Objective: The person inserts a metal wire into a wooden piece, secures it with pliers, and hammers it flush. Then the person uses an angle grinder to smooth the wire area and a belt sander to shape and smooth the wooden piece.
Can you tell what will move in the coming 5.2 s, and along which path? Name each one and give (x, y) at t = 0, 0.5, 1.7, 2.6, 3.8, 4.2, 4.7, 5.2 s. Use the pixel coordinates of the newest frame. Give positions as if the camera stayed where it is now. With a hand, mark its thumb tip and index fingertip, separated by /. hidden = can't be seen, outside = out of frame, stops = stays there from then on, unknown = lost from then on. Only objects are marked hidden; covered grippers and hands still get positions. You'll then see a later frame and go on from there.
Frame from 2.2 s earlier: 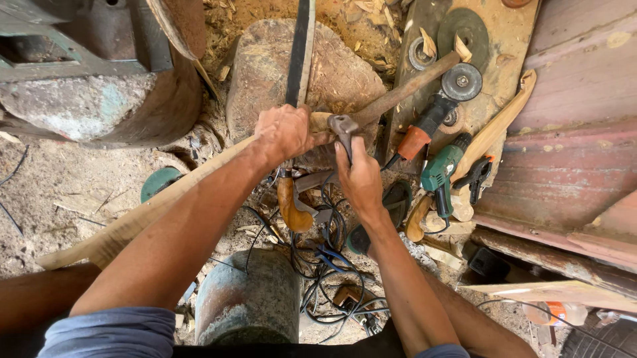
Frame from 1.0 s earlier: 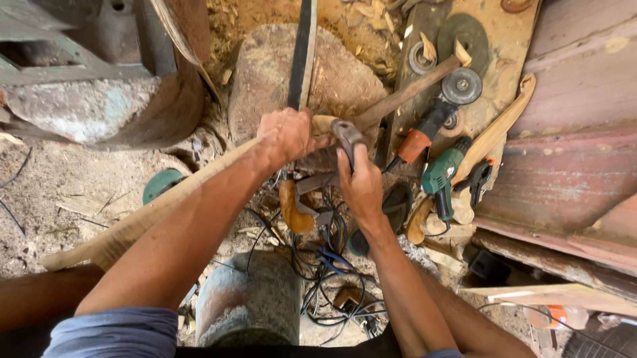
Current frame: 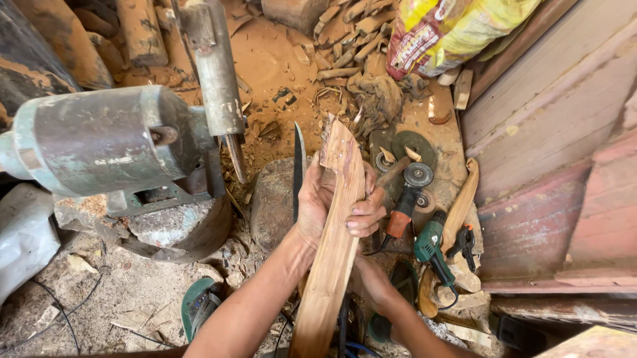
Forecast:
long carved wooden sheath piece: (332, 259) (352, 261) (367, 245) (365, 249) (348, 263) (307, 290) (297, 260) (278, 276)
orange and black angle grinder: (407, 201) (407, 201) (407, 201) (407, 201) (407, 201) (407, 201) (409, 206) (400, 212)
left hand: (308, 154)/(364, 190) (315, 153)/(333, 119) (353, 174)/(358, 136) (361, 195)/(369, 167) (356, 219)/(362, 193) (324, 248)/(328, 230) (316, 228)/(314, 226) (314, 235)/(307, 233)
right hand: (358, 250)/(338, 255) (343, 301)/(339, 273) (378, 275)/(343, 270) (372, 274)/(350, 272) (336, 281)/(341, 260) (311, 325)/(310, 295) (408, 210)/(418, 212) (391, 201)/(394, 206)

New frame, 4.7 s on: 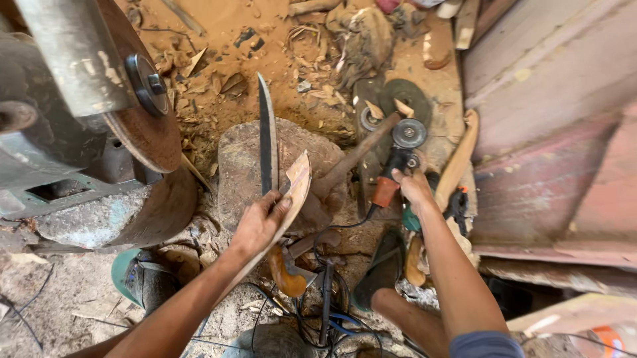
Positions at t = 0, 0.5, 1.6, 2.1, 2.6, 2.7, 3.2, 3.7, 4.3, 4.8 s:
long carved wooden sheath piece: (267, 244) (248, 261) (256, 262) (265, 257) (267, 272) (269, 267) (250, 270) stops
orange and black angle grinder: (396, 166) (384, 170) (370, 278) (368, 274) (348, 259) (346, 257) (337, 237) (333, 235) (330, 234) (328, 233)
left hand: (286, 206)/(285, 201) (286, 213)/(279, 209) (346, 347)/(348, 309) (280, 239)/(274, 219) (304, 234)/(296, 216) (303, 232)/(294, 217) stops
right hand: (395, 171)/(406, 171) (376, 161)/(380, 165) (389, 262)/(377, 250) (369, 263)/(366, 256) (341, 263)/(350, 253) (336, 261)/(345, 251) (329, 249)/(337, 239) (327, 248)/(335, 237) stops

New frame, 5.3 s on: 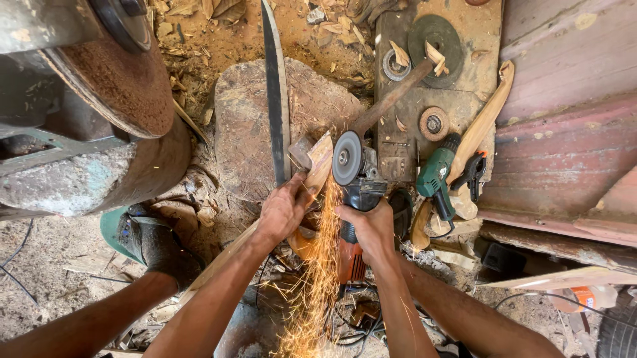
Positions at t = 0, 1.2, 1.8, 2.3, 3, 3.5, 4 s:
long carved wooden sheath piece: (251, 231) (257, 219) (272, 220) (250, 221) (248, 228) (286, 213) (297, 233)
orange and black angle grinder: (358, 211) (383, 214) (417, 205) (417, 134) (415, 128) (411, 133) (407, 136)
left hand: (311, 191)/(304, 175) (309, 182)/(292, 161) (399, 271)/(383, 222) (303, 209)/(286, 178) (278, 208)/(275, 194) (305, 175)/(295, 165) (323, 178)/(313, 163)
right hand: (338, 211)/(345, 201) (371, 207)/(372, 203) (419, 197)/(407, 194) (403, 127)/(411, 125) (408, 125)/(418, 125) (397, 129)/(424, 134) (435, 104)/(442, 103)

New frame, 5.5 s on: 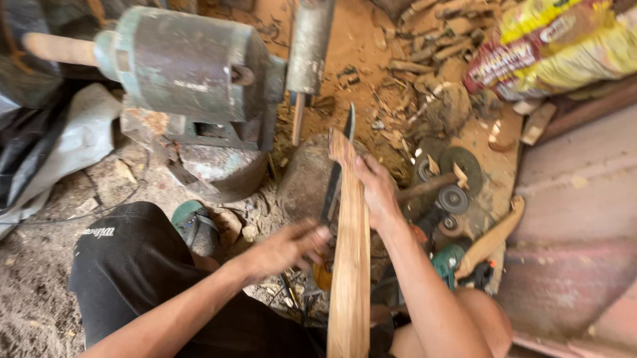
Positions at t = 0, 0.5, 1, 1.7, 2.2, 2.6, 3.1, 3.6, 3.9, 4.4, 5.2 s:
long carved wooden sheath piece: (351, 264) (355, 262) (335, 245) (322, 243) (319, 241) (318, 239) (320, 237) (320, 233) (320, 231) (319, 231) (316, 237)
left hand: (321, 233)/(317, 228) (350, 241)/(368, 249) (343, 221)/(348, 225) (328, 221)/(336, 229) (326, 221)/(331, 232) (325, 220)/(332, 229) (326, 217)/(333, 226) (326, 212)/(333, 221) (325, 209)/(332, 219) (324, 209)/(333, 218) (321, 217)/(329, 226)
right hand: (360, 160)/(353, 161) (398, 151)/(390, 153) (346, 149)/(337, 145) (326, 151)/(321, 147) (324, 152)/(317, 149) (323, 149)/(316, 147) (323, 149)/(318, 146) (322, 144)/(317, 142) (322, 143)/(317, 142) (322, 141)/(317, 141) (319, 148)/(312, 144)

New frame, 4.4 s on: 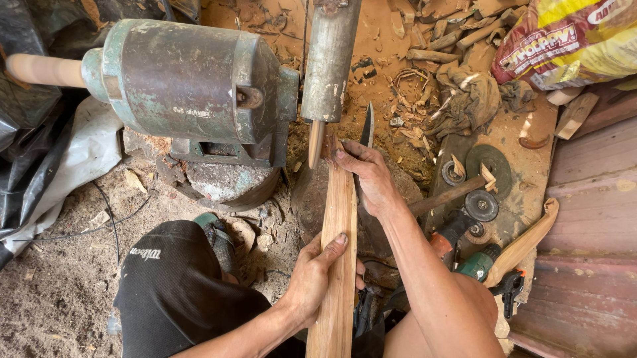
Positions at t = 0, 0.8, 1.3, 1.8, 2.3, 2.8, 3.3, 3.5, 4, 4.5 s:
long carved wooden sheath piece: (337, 261) (334, 266) (339, 260) (308, 258) (249, 231) (228, 232) (239, 236) (238, 236) (231, 236) (268, 272)
left hand: (342, 235)/(351, 242) (339, 244)/(348, 251) (346, 238)/(354, 241) (334, 255)/(328, 229) (266, 227)/(260, 207) (256, 234)/(247, 219) (238, 241)/(240, 229) (236, 243)/(238, 233) (258, 230)/(248, 217) (256, 265)/(262, 259)
right hand: (338, 154)/(331, 153) (334, 162)/(327, 157) (356, 153)/(348, 150) (442, 174)/(438, 163) (375, 191)/(366, 181) (354, 191)/(348, 180) (364, 217)/(365, 199) (364, 220)/(363, 203) (364, 198)/(359, 184) (294, 305)/(303, 287)

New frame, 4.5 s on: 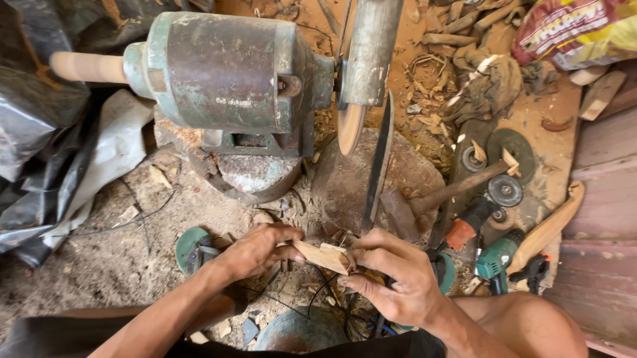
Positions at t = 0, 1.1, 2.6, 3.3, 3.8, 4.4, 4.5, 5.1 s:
long carved wooden sheath piece: (314, 256) (326, 272) (290, 224) (247, 204) (254, 202) (250, 198) stops
left hand: (296, 251)/(300, 245) (313, 286)/(329, 270) (333, 221)/(325, 199) (310, 191)/(308, 173) (312, 192)/(307, 177) (309, 189)/(305, 175) stops
right hand: (349, 283)/(357, 266) (355, 268)/(359, 247) (394, 192)/(391, 175) (379, 165)/(374, 155) (378, 163)/(374, 155) stops

